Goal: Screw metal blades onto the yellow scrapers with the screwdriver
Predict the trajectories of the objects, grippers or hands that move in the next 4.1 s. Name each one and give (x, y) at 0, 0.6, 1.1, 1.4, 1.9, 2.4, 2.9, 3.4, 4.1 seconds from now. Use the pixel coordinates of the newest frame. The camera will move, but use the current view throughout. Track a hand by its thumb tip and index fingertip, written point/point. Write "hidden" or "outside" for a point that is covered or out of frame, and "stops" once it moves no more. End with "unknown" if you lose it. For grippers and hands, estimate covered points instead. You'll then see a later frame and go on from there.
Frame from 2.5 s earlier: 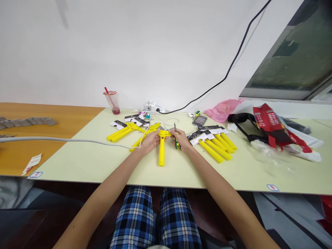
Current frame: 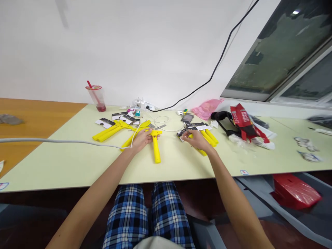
green and yellow screwdriver: (184, 136) (201, 146) (199, 145) (198, 143) (174, 134) (161, 131) (162, 132) stops
right hand: (177, 136)/(181, 137) (199, 151)/(200, 151) (197, 152)/(198, 151) (196, 148)/(197, 149) (172, 135)/(172, 137) (159, 135)/(160, 136) stops

